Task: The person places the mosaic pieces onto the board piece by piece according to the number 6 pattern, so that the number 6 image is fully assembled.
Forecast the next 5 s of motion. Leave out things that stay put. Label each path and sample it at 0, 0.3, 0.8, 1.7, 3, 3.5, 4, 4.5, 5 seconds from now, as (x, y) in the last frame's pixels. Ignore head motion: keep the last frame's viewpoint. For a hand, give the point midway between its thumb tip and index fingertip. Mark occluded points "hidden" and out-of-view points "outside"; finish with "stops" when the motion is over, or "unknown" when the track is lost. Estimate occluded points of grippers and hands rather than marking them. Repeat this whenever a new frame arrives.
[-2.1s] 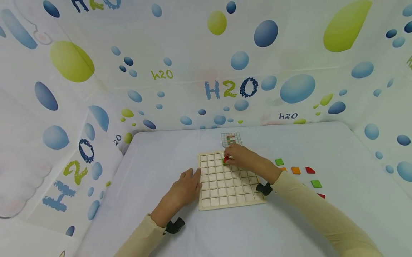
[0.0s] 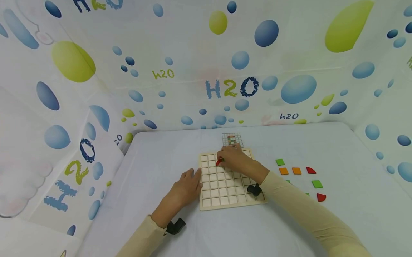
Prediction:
right hand: (213, 165) (214, 165) (215, 163) (243, 148) (277, 159) stops

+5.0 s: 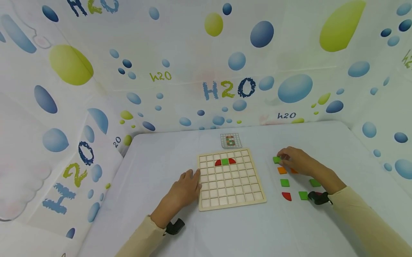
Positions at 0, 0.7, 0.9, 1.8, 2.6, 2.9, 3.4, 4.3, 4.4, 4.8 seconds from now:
green square mosaic piece: (277, 160) (263, 156) (257, 157) (241, 163) (229, 164) (226, 166) (222, 168) (219, 170) stops
right hand: (273, 160) (260, 157) (254, 158) (238, 164) (225, 165) (221, 166) (217, 168) (214, 170) stops

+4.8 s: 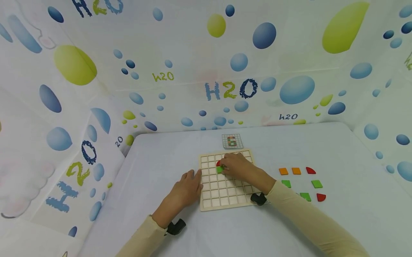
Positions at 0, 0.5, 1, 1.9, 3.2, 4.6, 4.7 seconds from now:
right hand: (216, 171) (216, 171) (215, 171) (230, 164) (278, 164) (279, 173) (279, 173)

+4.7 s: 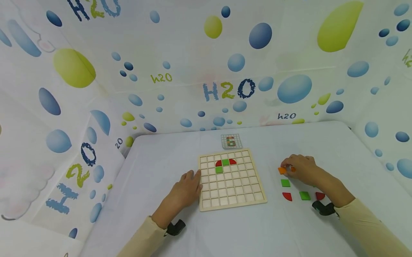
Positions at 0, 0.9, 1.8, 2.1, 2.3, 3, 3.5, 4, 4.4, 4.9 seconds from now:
orange square mosaic piece: (283, 171) (281, 169) (260, 164) (251, 166) (245, 168) (231, 172) (224, 175) (222, 176) stops
right hand: (278, 172) (277, 170) (256, 166) (247, 168) (241, 169) (227, 173) (220, 176) (218, 177) stops

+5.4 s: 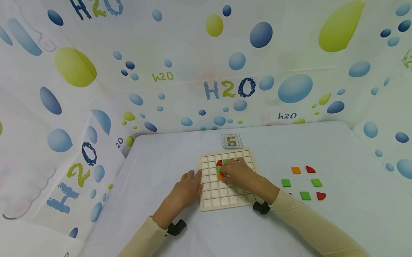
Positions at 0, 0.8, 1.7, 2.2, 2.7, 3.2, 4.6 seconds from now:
right hand: (216, 179) (231, 165) (272, 157) (284, 163) (289, 170) stops

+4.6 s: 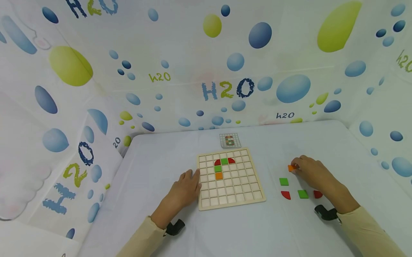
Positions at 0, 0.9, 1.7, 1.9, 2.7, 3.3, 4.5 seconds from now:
orange square mosaic piece: (292, 168) (282, 163) (265, 161) (260, 162) (246, 165) (236, 168) (227, 173)
right hand: (287, 171) (278, 166) (261, 163) (256, 164) (242, 167) (231, 171) (224, 174)

